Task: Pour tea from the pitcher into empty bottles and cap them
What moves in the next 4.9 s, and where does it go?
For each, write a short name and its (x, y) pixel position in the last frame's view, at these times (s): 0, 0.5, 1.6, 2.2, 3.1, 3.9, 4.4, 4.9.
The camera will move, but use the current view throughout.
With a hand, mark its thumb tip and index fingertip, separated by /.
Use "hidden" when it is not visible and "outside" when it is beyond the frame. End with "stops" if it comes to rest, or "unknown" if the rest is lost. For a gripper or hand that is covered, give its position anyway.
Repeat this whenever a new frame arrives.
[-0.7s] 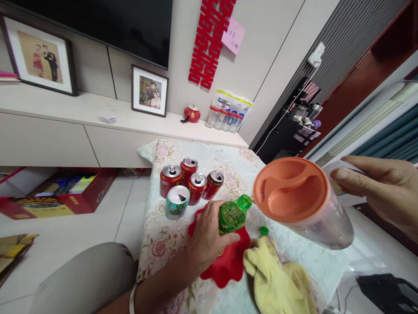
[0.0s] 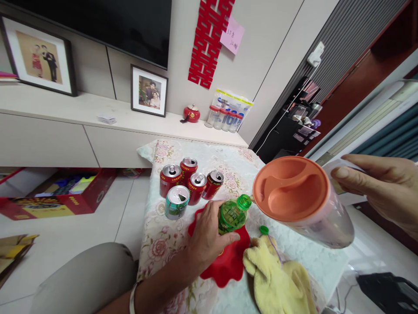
right hand: (328, 174)/(319, 173) (329, 176)/(326, 178) (327, 177)/(325, 178) (328, 175)/(322, 177) (329, 173)/(325, 179) stops

